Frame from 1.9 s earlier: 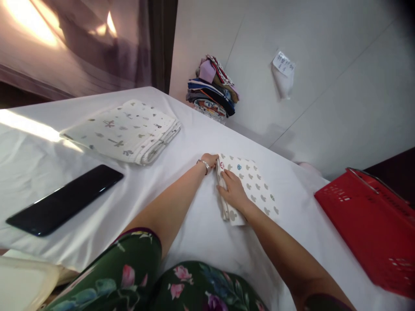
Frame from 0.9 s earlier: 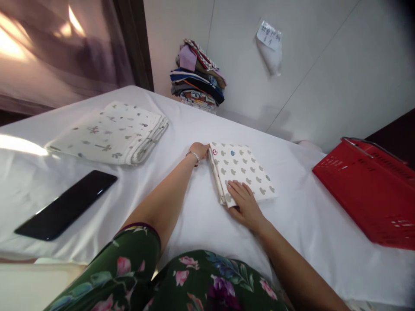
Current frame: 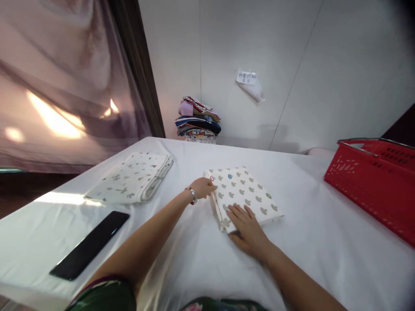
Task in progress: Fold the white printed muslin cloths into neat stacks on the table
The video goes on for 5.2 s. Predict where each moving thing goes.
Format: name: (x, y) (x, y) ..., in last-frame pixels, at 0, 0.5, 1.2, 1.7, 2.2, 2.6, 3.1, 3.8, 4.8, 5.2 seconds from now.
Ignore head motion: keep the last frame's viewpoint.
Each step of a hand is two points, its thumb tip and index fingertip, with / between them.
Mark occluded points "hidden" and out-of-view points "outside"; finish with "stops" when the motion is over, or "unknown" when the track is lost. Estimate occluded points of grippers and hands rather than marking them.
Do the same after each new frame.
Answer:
left hand: (218, 189)/(212, 194) (227, 220)/(218, 228) (226, 225)/(219, 230) (227, 216)/(218, 224) (227, 213)/(220, 228) (227, 222)/(219, 232) (225, 221)/(217, 229) (220, 213)/(214, 222) (216, 174)/(208, 169) (217, 176)/(210, 174)
right hand: (235, 233)/(226, 213) (237, 230)/(228, 214) (234, 231)/(226, 215) (237, 222)/(230, 209) (232, 229)/(225, 213) (233, 237)/(228, 214) (235, 239)/(227, 217) (248, 221)/(240, 204) (255, 177)/(256, 173) (255, 181)/(255, 183)

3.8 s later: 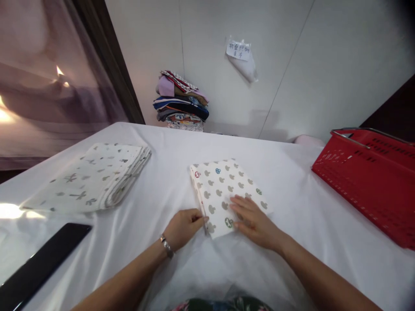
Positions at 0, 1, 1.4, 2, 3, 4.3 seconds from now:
folded white muslin cloth with grey mouse-head print: (226, 194) (229, 193) (228, 193) (231, 177) stops
left hand: (206, 217)/(199, 227) (202, 169)/(193, 163) (203, 170)/(195, 168) unknown
right hand: (237, 224)/(228, 205) (245, 171)/(246, 165) (245, 176)/(245, 176) (256, 177)/(258, 173) (264, 195)/(261, 182) (256, 206)/(248, 196)

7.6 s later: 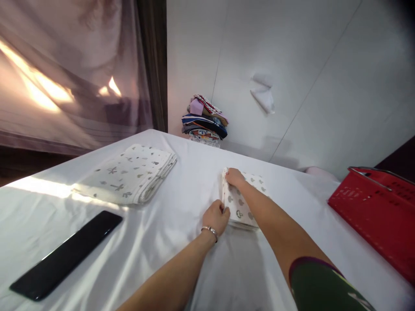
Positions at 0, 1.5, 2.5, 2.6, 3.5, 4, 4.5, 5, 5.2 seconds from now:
left hand: (226, 209)/(224, 212) (228, 207)/(227, 208) (235, 216)/(236, 207) (234, 216)/(236, 207) (233, 219)/(239, 212) (238, 219)/(239, 215) (246, 204)/(242, 204) (243, 199)/(237, 189) (245, 191)/(238, 183)
right hand: (226, 175)/(227, 176) (275, 205)/(274, 198) (286, 228)/(277, 211) (288, 227)/(278, 211) (284, 228)/(277, 211) (284, 227)/(275, 211) (281, 228)/(271, 213) (283, 230)/(271, 213) (287, 225)/(272, 208)

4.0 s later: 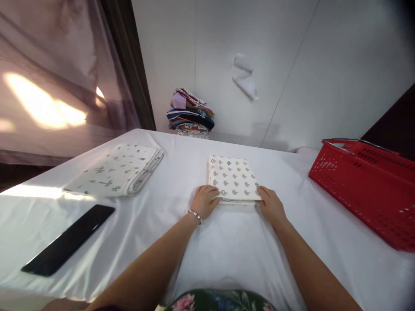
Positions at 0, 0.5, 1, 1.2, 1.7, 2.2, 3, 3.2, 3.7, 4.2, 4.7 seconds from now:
folded white muslin cloth with grey mouse-head print: (233, 178) (233, 177) (232, 178) (232, 177) (232, 180) (231, 181) (232, 179) (233, 179) (231, 188) (229, 185) (226, 189)
left hand: (220, 197)/(222, 194) (226, 184)/(224, 185) (226, 181)/(221, 174) (227, 174)/(222, 169) (225, 168)/(219, 162) (226, 162)/(220, 157) (215, 180)/(208, 174) (218, 182)/(208, 177) (211, 186)/(200, 183) (208, 189)/(200, 185) (207, 189)/(201, 186)
right hand: (264, 199)/(256, 188) (261, 201)/(252, 190) (263, 202)/(252, 190) (265, 197)/(252, 185) (235, 163)/(236, 156) (235, 165)/(238, 159) (258, 190)/(261, 183) (258, 188)/(262, 184) (255, 208)/(257, 195) (235, 208)/(232, 194) (209, 172)/(211, 165)

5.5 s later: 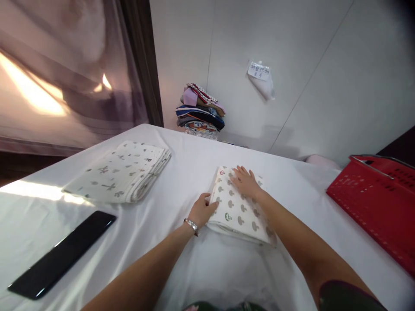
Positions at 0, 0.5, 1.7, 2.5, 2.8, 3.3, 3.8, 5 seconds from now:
right hand: (232, 179)/(233, 170) (247, 182)/(249, 175) (267, 227)/(272, 213) (237, 239)/(239, 213) (215, 242)/(217, 213) (206, 238)/(210, 206) (218, 195)/(222, 183) (246, 183)/(248, 177)

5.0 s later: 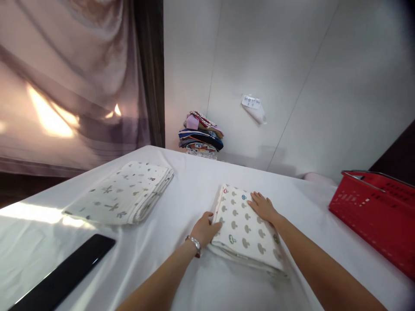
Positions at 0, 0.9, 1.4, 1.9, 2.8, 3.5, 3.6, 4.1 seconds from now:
folded white muslin cloth with grey mouse-head print: (246, 225) (243, 221) (242, 222) (240, 219) (243, 222) (244, 229) stops
left hand: (220, 224)/(214, 216) (221, 222)/(213, 214) (221, 222)/(213, 213) (221, 224)/(214, 214) (221, 225)/(216, 218) (219, 219)/(213, 214) (221, 222)/(215, 219) (215, 222)/(211, 226)
right hand: (249, 201)/(251, 194) (259, 240)/(258, 224) (262, 241)/(261, 223) (258, 244)/(258, 224) (222, 207)/(225, 194) (227, 192)/(221, 192) (226, 192)/(223, 192) (224, 189)/(221, 190)

